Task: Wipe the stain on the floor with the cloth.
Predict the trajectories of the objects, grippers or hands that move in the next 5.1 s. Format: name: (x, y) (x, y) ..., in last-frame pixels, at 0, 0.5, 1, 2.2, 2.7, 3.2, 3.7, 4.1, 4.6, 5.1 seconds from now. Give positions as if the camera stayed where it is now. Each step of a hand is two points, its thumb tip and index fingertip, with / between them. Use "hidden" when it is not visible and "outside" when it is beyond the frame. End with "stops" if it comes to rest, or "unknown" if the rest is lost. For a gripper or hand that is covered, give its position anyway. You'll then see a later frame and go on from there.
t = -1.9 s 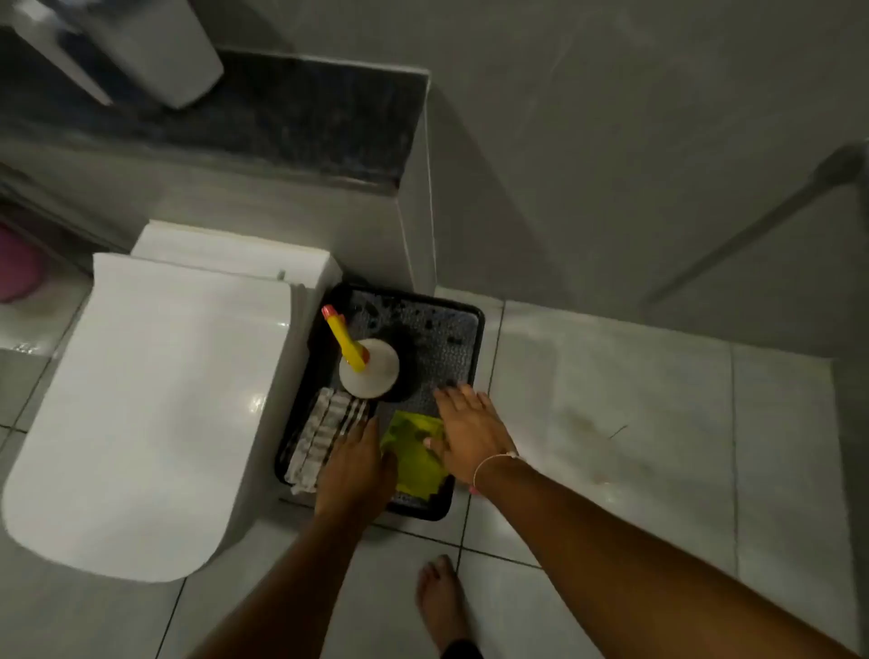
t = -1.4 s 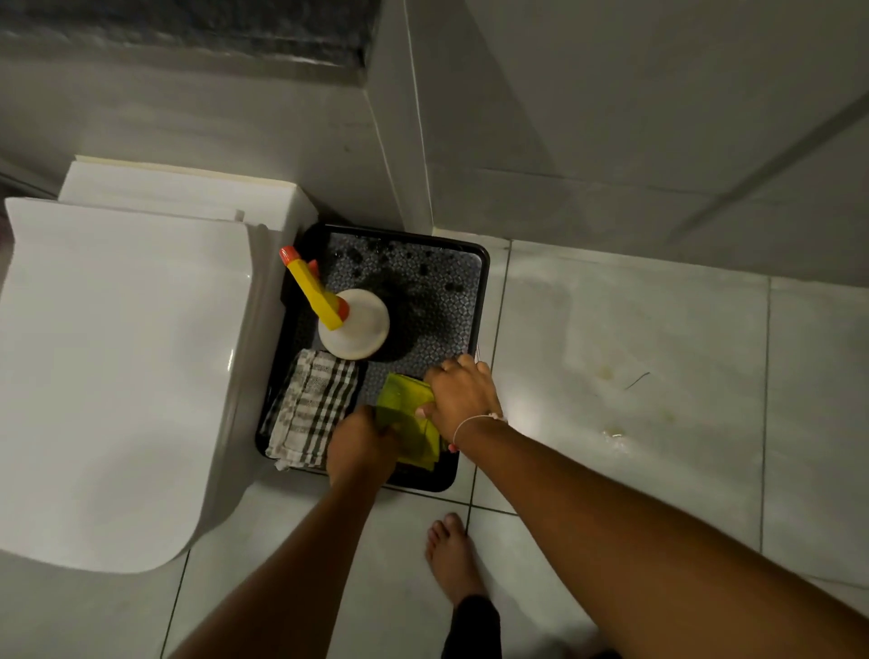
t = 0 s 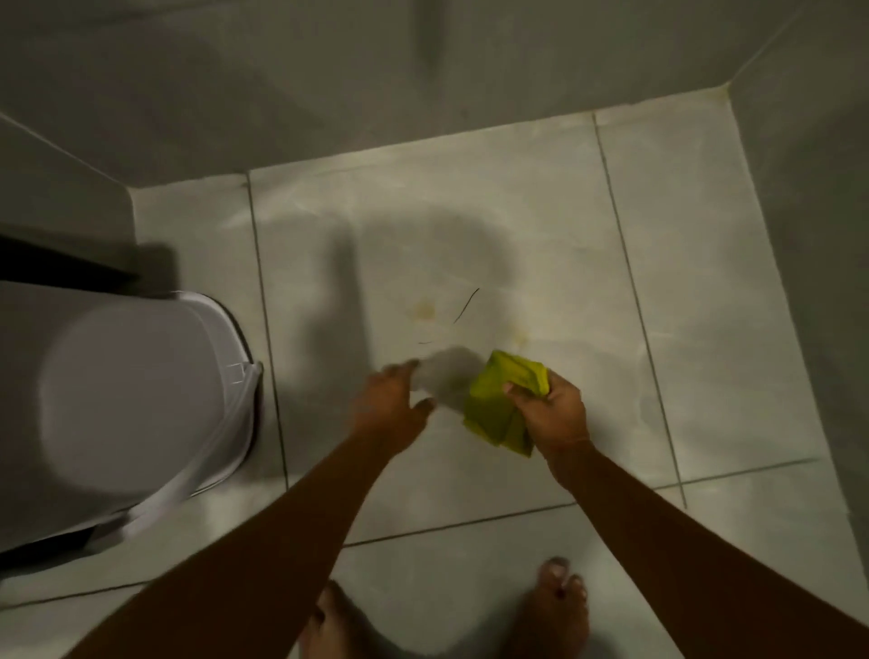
yellow cloth: (505, 401) (543, 349) (534, 269) (452, 319) (465, 281) (412, 289) (440, 323) (448, 331) (442, 411) (475, 391)
left hand: (436, 399)/(416, 361) (399, 383)/(354, 304) (388, 392)/(351, 298) (390, 365)/(356, 305) (383, 361)/(357, 307) (374, 352)/(357, 307) stops
right hand: (506, 388)/(513, 373) (531, 381)/(524, 345) (518, 299)/(517, 261) (459, 358)/(425, 319) (466, 313)/(439, 272) (414, 322)/(383, 290) (454, 340)/(420, 324) (448, 361)/(420, 334) (451, 436)/(411, 415) (473, 424)/(446, 379)

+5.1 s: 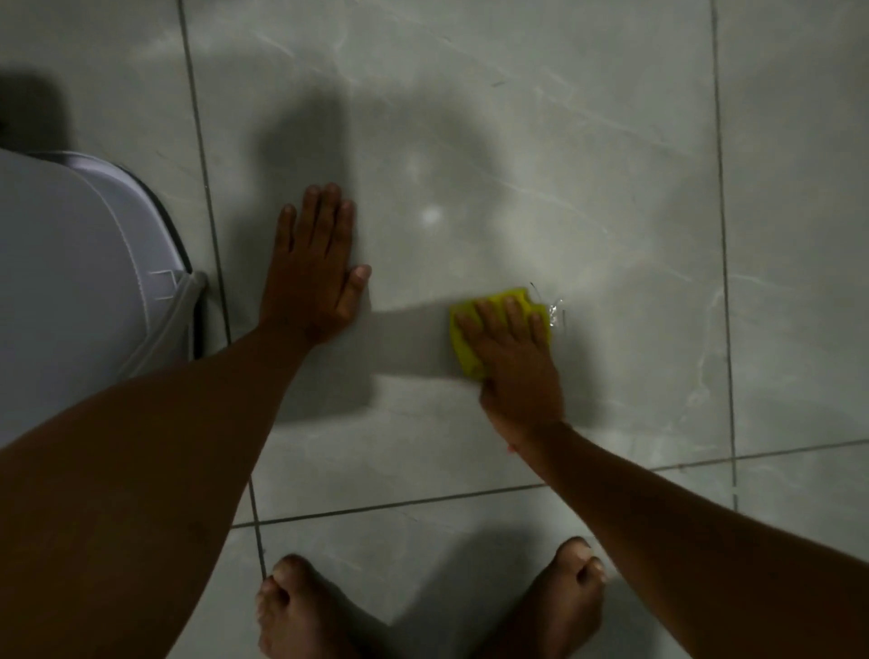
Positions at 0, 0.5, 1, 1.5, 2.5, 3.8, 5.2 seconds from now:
yellow cloth: (498, 333) (490, 377) (586, 372) (591, 293) (595, 258) (523, 415) (479, 172)
right hand: (494, 375)/(463, 313) (488, 424)/(452, 358) (590, 419)/(558, 349) (565, 325)/(563, 270) (586, 284)/(565, 241) (538, 433)/(486, 419) (459, 201)/(443, 155)

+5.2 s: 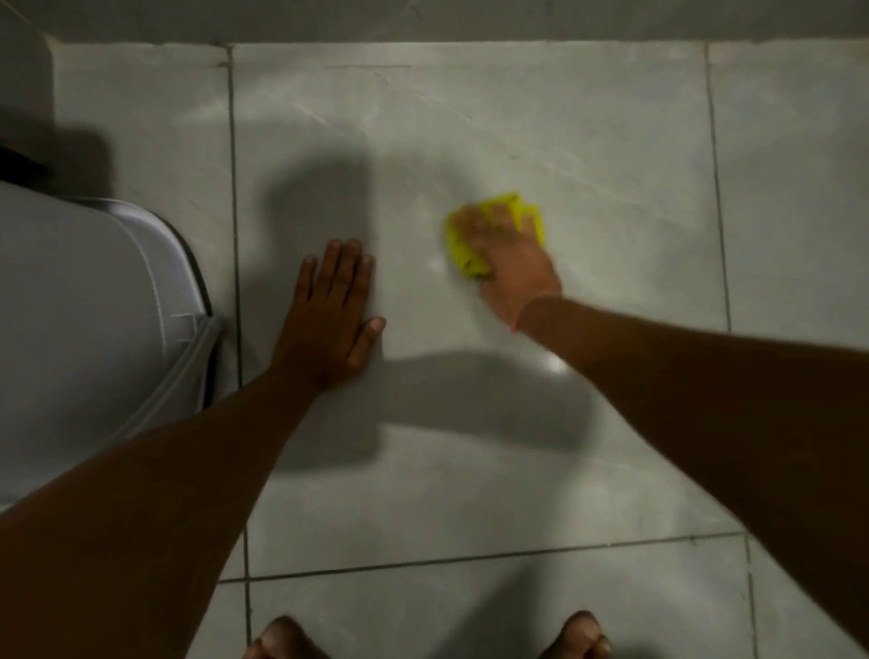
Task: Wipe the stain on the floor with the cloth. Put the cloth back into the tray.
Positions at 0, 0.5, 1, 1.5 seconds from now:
yellow cloth: (493, 235) (510, 414) hidden outside
left hand: (374, 320)/(364, 261) (422, 419)/(411, 371) unknown
right hand: (473, 260)/(460, 218) (507, 432)/(495, 388) unknown

